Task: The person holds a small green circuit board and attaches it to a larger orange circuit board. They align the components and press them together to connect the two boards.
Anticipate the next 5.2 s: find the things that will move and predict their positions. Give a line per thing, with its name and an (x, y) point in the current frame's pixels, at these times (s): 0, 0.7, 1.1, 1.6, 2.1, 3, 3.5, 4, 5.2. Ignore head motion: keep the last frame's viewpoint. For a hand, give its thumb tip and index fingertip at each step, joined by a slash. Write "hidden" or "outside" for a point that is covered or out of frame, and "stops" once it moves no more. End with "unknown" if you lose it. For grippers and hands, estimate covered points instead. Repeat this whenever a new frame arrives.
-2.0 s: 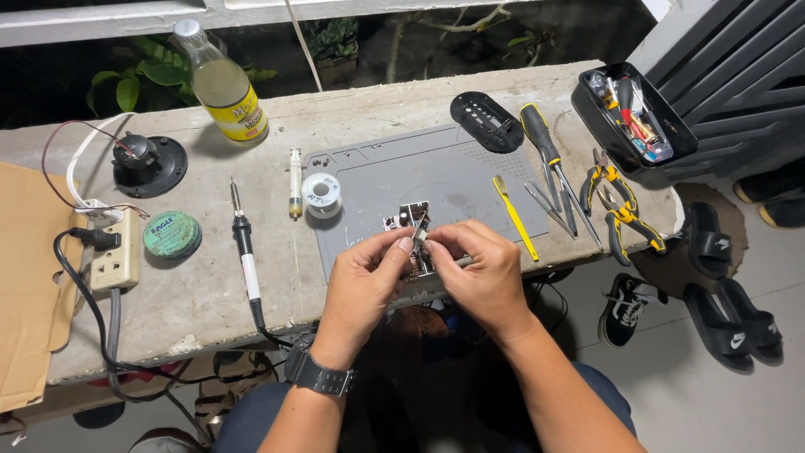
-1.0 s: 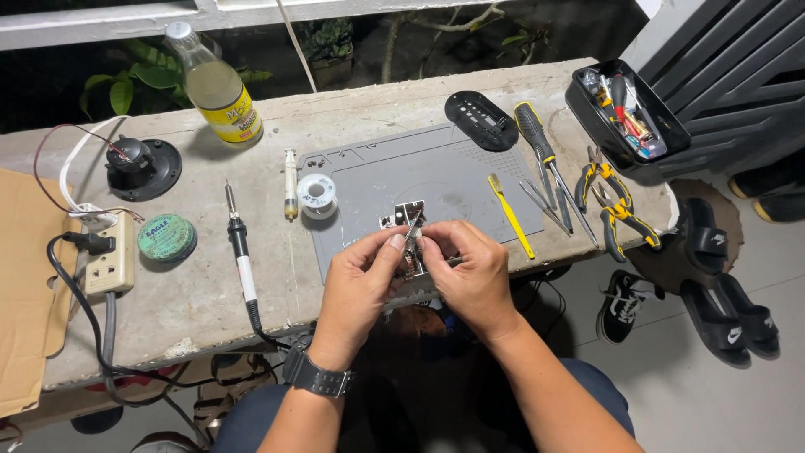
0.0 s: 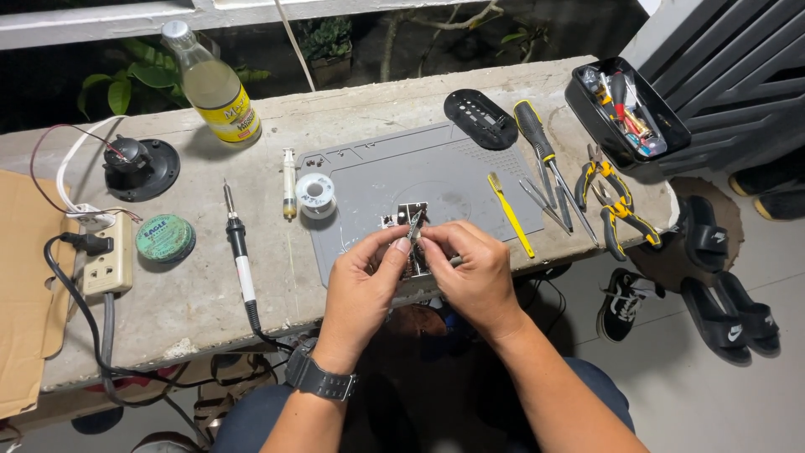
small green circuit board: (413, 234) (414, 234) (415, 233) (415, 233) (398, 243) (398, 237) (397, 241) (402, 241) (407, 237)
left hand: (405, 242)/(407, 227) (412, 247)/(413, 228) (409, 247)/(411, 229) (408, 248)/(413, 230) (379, 240)/(398, 230) (379, 227)/(395, 221) (378, 228)/(400, 229) (383, 232)/(401, 231) (394, 237)/(415, 234)

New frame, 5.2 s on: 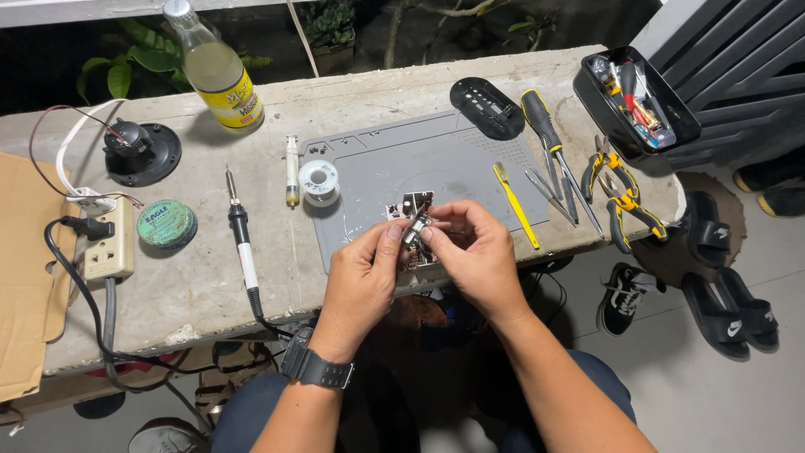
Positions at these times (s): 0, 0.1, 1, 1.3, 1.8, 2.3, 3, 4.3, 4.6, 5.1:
small green circuit board: (411, 226) (414, 227) (414, 233) (416, 235) (416, 238) (413, 235) (414, 234) (415, 230) (414, 246) (434, 243)
left hand: (399, 226)/(420, 223) (399, 229)/(418, 224) (411, 242)/(417, 231) (415, 246)/(419, 233) (414, 248)/(418, 237) (409, 245)/(414, 235) (408, 244)/(415, 234) (387, 232)/(406, 225) (417, 247)/(420, 223) (415, 291)/(418, 211)
right hand: (423, 231)/(432, 213) (425, 232)/(434, 202) (438, 234)/(426, 212) (436, 237)/(429, 222) (433, 243)/(431, 227) (431, 238)/(426, 220) (427, 239)/(427, 223) (436, 223)/(427, 202) (437, 241)/(428, 222) (459, 245)/(450, 224)

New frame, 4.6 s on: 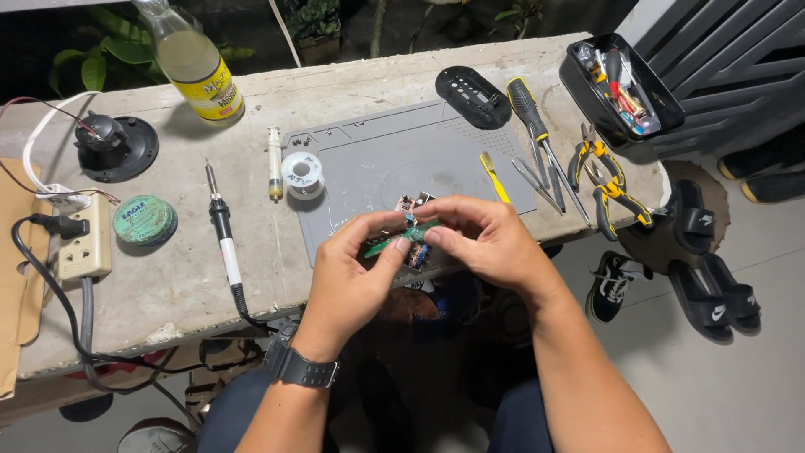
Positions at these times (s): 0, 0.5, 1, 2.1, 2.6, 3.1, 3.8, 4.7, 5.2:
small green circuit board: (401, 239) (421, 237) (421, 235) (461, 240) (421, 212) (393, 203) (397, 214) (408, 224) (407, 225)
larger orange circuit board with metal plate: (409, 233) (409, 233) (411, 231) (411, 237) (378, 231) (374, 230) (374, 232) (383, 237) (381, 237)
left hand: (404, 240)/(406, 216) (403, 285)/(404, 204) (417, 277)/(412, 192) (428, 282)/(404, 170) (432, 261)/(342, 166) (417, 248)/(335, 164) (408, 260)/(353, 163) (417, 270)/(378, 171) (419, 272)/(375, 170)
right hand: (425, 234)/(415, 215) (447, 238)/(438, 216) (425, 255)/(428, 216) (474, 235)/(457, 225) (445, 224)/(447, 207) (407, 239)/(423, 220) (424, 232)/(419, 220) stops

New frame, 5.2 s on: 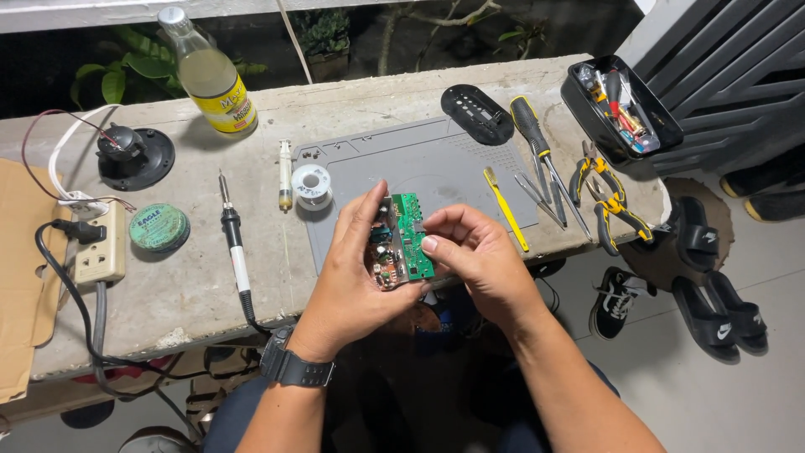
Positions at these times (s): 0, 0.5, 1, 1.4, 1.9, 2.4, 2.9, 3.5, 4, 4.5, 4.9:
small green circuit board: (413, 235) (414, 245) (414, 245) (416, 246) (415, 248) (434, 259) (437, 259) (434, 259) (423, 269) (421, 270) (414, 259)
larger orange circuit board with metal plate: (389, 247) (391, 253) (389, 254) (390, 255) (391, 258) (409, 267) (411, 267) (413, 269) (429, 275) (440, 282) (434, 281)
left hand: (424, 281)/(384, 182) (427, 291)/(392, 187) (428, 297)/(395, 196) (430, 297)/(396, 195) (431, 296)/(397, 205) (452, 313)/(419, 214) (455, 308)/(412, 217) (443, 307)/(414, 212) (437, 332)/(419, 216) (426, 332)/(427, 216) (385, 307)/(433, 222)
right hand: (424, 243)/(426, 228) (423, 255)/(420, 203) (426, 256)/(417, 201) (427, 257)/(420, 202) (430, 259)/(418, 202) (431, 243)/(428, 210) (432, 242)/(431, 209) (429, 243)/(432, 208) (450, 239)/(439, 217) (447, 234)/(438, 224) (453, 238)/(447, 224)

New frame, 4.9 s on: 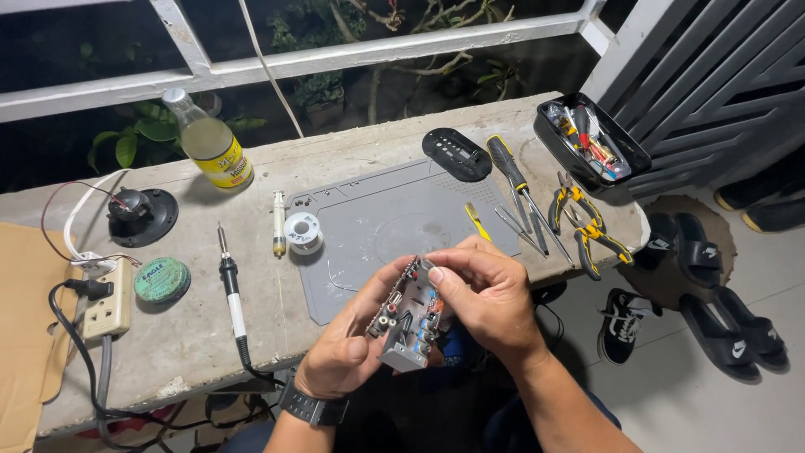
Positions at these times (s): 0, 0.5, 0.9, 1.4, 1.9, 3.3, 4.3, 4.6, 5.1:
small green circuit board: (394, 297) (402, 310) (402, 321) (406, 311) (399, 257) (391, 270) (402, 271) (399, 277) (397, 278)
larger orange circuit board with metal plate: (414, 317) (419, 323) (419, 332) (422, 321) (403, 259) (392, 250) (397, 258) stops
left hand: (362, 346)/(413, 260) (374, 365)/(422, 261) (389, 384)/(422, 266) (405, 368)/(414, 257) (391, 297)/(377, 241) (366, 300)/(354, 261) (375, 297)/(367, 254) (372, 305)/(364, 258) (366, 295)/(367, 258)
right hand: (432, 274)/(425, 262) (435, 277)/(426, 264) (430, 283)/(421, 268) (430, 273)/(422, 263) (443, 259)/(449, 246) (427, 275)/(428, 235) (440, 281)/(421, 247) (434, 297)/(417, 258) (428, 281)/(417, 262)

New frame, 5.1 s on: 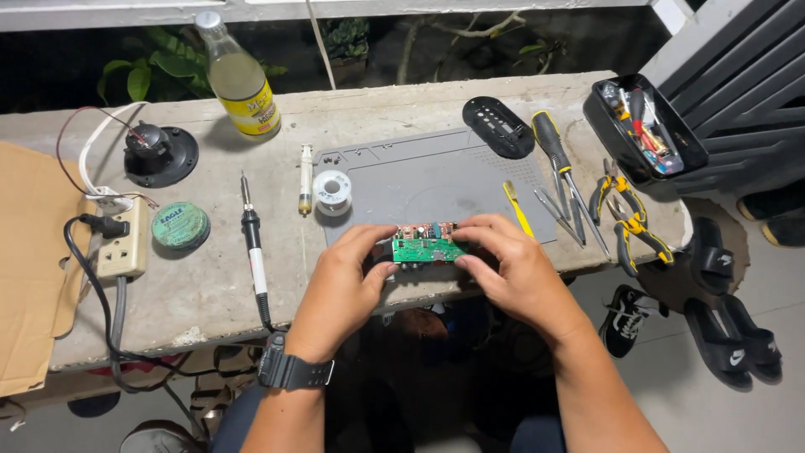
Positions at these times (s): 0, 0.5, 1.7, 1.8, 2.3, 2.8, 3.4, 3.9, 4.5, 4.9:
left hand: (394, 265)/(399, 226) (398, 266)/(401, 232) (392, 264)/(399, 236) (393, 264)/(398, 235) (394, 261)/(401, 233) (394, 264)/(400, 236) (392, 271)/(400, 232) (402, 271)/(401, 232) (406, 270)/(409, 239) (406, 274)/(408, 248)

